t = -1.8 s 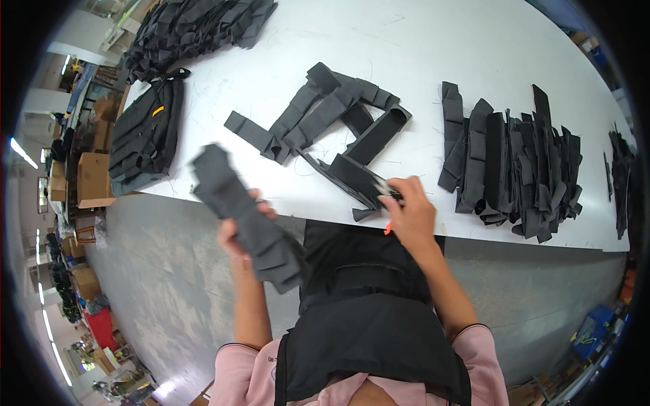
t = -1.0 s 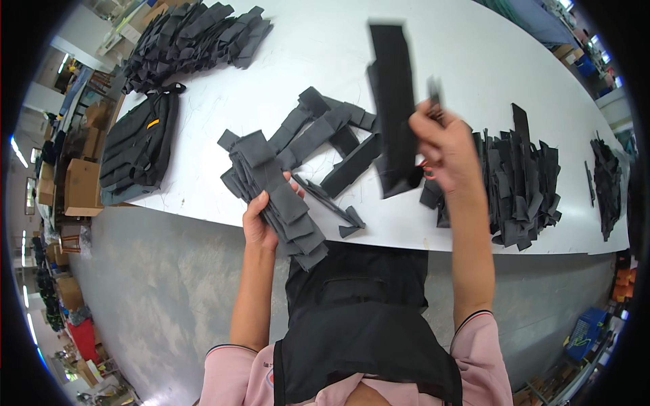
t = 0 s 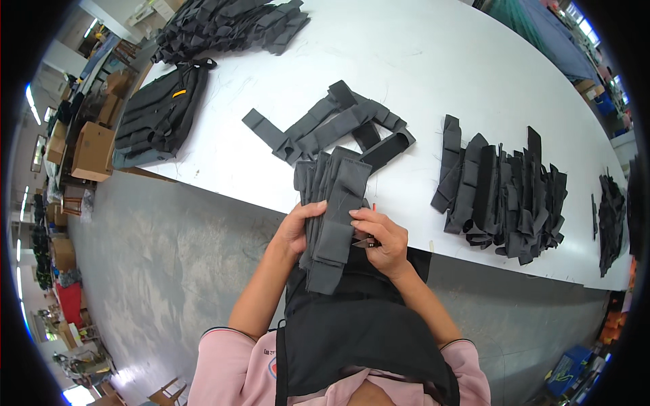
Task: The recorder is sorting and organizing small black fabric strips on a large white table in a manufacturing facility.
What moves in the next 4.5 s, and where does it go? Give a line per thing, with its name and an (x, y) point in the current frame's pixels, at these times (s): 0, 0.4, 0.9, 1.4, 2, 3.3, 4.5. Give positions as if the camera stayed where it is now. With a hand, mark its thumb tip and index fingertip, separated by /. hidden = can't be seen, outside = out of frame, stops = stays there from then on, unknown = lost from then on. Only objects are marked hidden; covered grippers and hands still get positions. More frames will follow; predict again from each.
thread snips with orange cord: (366, 242) (354, 228) (387, 244) (394, 253) hidden (307, 213) (357, 225)
bundle of dark fabric strips: (327, 215) (333, 205) (540, 191) (547, 209) hidden hidden hidden
stack of dark fabric strips: (343, 192) (343, 192) (343, 192) (343, 190) (343, 188) (281, 204) (325, 164)
left hand: (322, 205)/(336, 199) (338, 210)/(346, 191) (530, 182)/(568, 187) (530, 204)/(563, 206) (345, 189)/(325, 180) (293, 203)/(284, 194) (330, 190)/(313, 158)
right hand: (363, 228)/(359, 223) (371, 227)/(362, 214) (392, 248)/(393, 238) (396, 256)/(397, 246) (362, 207)/(368, 195) (325, 218)/(319, 212) (353, 231)/(358, 221)

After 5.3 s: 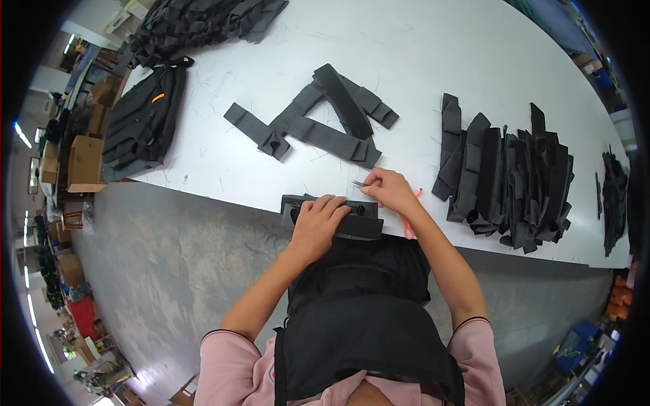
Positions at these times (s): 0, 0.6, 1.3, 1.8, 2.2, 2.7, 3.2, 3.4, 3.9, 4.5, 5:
thread snips with orange cord: (366, 184) (376, 162) (338, 195) (322, 177) (322, 181) (339, 181) (374, 141) (365, 169) (365, 175) (384, 234) (359, 221)
stack of dark fabric strips: (330, 215) (326, 215) (300, 194) (282, 207) (274, 210) (261, 218) (268, 212) (285, 202) (271, 211) (311, 209) (310, 213)
black fabric strip: (331, 141) (324, 139) (313, 190) (289, 203) hidden hidden hidden hidden hidden hidden hidden
black fabric strip: (343, 103) (343, 103) (343, 103) (343, 103) (343, 103) (346, 163) (352, 152) (340, 181) (313, 196) hidden hidden
black fabric strip: (368, 101) (368, 101) (368, 101) (368, 101) (368, 101) (368, 101) (345, 111) (344, 134) (338, 171) stops
left hand: (327, 226)/(347, 208) (319, 232)/(327, 209) (297, 181)/(312, 175) (277, 197)/(286, 183) (271, 200)/(279, 187) (254, 210)/(263, 193) (258, 199)/(271, 185) (282, 186)/(294, 173) (272, 196)/(276, 183) (311, 210)/(335, 196) (310, 226)/(330, 203)
right hand: (364, 190)/(368, 186) (362, 171)/(368, 155) (324, 206)/(332, 210) (333, 181)/(330, 177) (336, 186)/(330, 181) (334, 190)/(339, 170) (354, 150)/(360, 155) (349, 173)/(354, 181) (351, 174)/(351, 173) (373, 238)/(368, 239) (345, 226)/(342, 226)

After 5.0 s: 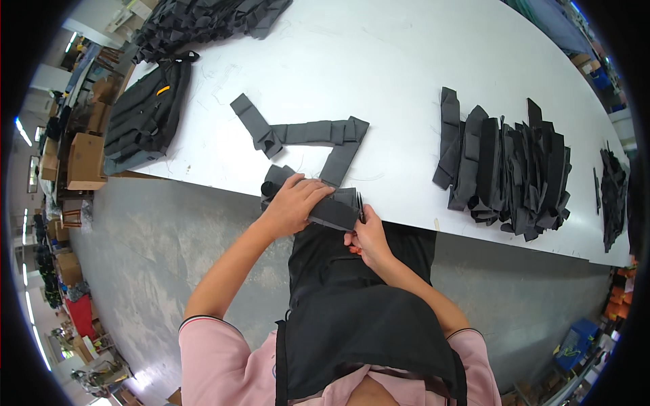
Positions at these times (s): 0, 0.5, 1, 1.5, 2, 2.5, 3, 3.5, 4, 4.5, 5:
thread snips with orange cord: (361, 209) (354, 195) (353, 183) (351, 170) (349, 158) hidden hidden hidden hidden (341, 210) (306, 230)
stack of dark fabric strips: (313, 200) (278, 218) (271, 219) (258, 220) (296, 155) (318, 143) (272, 128) (298, 211) (293, 209) (288, 208) (286, 208)
black fabric strip: (340, 159) (330, 202) (328, 188) (325, 198) (351, 141) (363, 103) (363, 79) (324, 184) (310, 195) (319, 197) hidden
black fabric strip: (311, 133) (311, 133) (311, 133) (311, 133) (311, 133) (311, 133) (372, 53) (307, 132) stops
black fabric strip: (256, 125) (256, 125) (256, 125) (256, 125) (256, 125) (256, 125) (431, 52) (352, 83) stops
left hand: (312, 214)/(332, 189) (281, 199)/(286, 194) (285, 211)/(274, 201) (262, 205)/(269, 198) (294, 129)/(312, 131) (331, 126)/(338, 118) (274, 101)/(294, 103) (299, 192)/(306, 187) (299, 191)/(304, 185) (300, 196)/(294, 188) (295, 197)/(297, 188)
right hand: (347, 214)/(344, 215) (341, 196)/(341, 192) (314, 219)/(314, 208) (342, 235)/(346, 224) (338, 161)/(334, 170) (359, 121)/(359, 113) (348, 91)/(350, 87) (321, 223)/(341, 185) (310, 238)/(317, 196) (332, 213)/(327, 220) (317, 235)/(309, 214)

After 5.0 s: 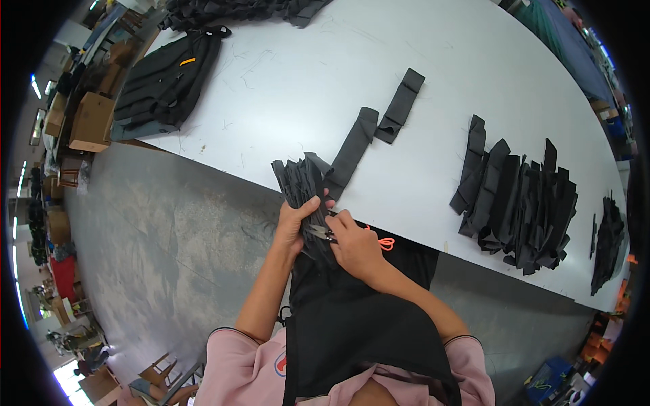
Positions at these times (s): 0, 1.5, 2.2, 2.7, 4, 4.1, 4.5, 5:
thread snips with orange cord: (324, 233) (306, 189) (327, 186) (342, 184) (327, 160) (327, 159) (329, 165) (367, 168)
stack of dark fabric strips: (307, 208) (282, 217) (268, 222) (257, 187) (296, 182) (296, 182) (293, 185) (294, 149)
black fabric strip: (352, 150) (330, 148) (313, 155) (315, 163) (306, 167) hidden hidden hidden
left hand: (319, 199)/(319, 189) (270, 207)/(297, 195) (255, 218)/(284, 203) (269, 186)/(268, 165) (303, 170)/(303, 164) (302, 169)/(304, 166) (300, 172)/(300, 168) (310, 143)/(300, 130)
right hand: (334, 241)/(330, 218) (312, 193)/(316, 186) (305, 196)/(306, 188) (334, 188)/(339, 179) (342, 167)/(332, 158) (341, 167)/(333, 156) (340, 173)/(336, 164) (362, 175)/(366, 162)

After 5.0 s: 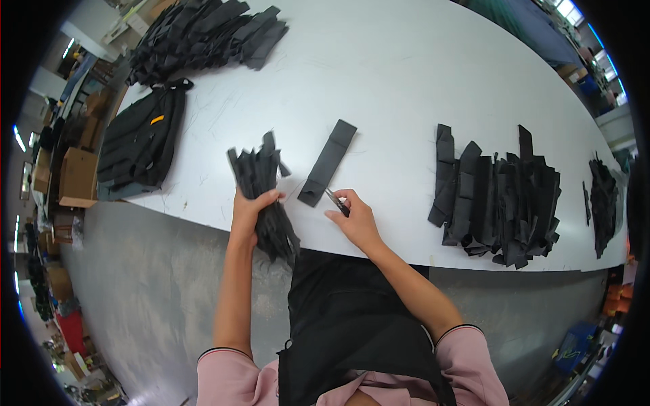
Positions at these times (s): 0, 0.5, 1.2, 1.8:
thread snips with orange cord: (338, 203) (346, 185) (482, 207) hidden
stack of dark fabric strips: (264, 200) (314, 180) (466, 180) (463, 196)
left hand: (277, 192)/(267, 179) (313, 165)/(324, 168) (479, 193)/(469, 162) (478, 201)/(462, 174)
right hand: (333, 211)/(336, 197) (337, 192)/(341, 188) (474, 197)/(475, 192) (468, 228)/(481, 215)

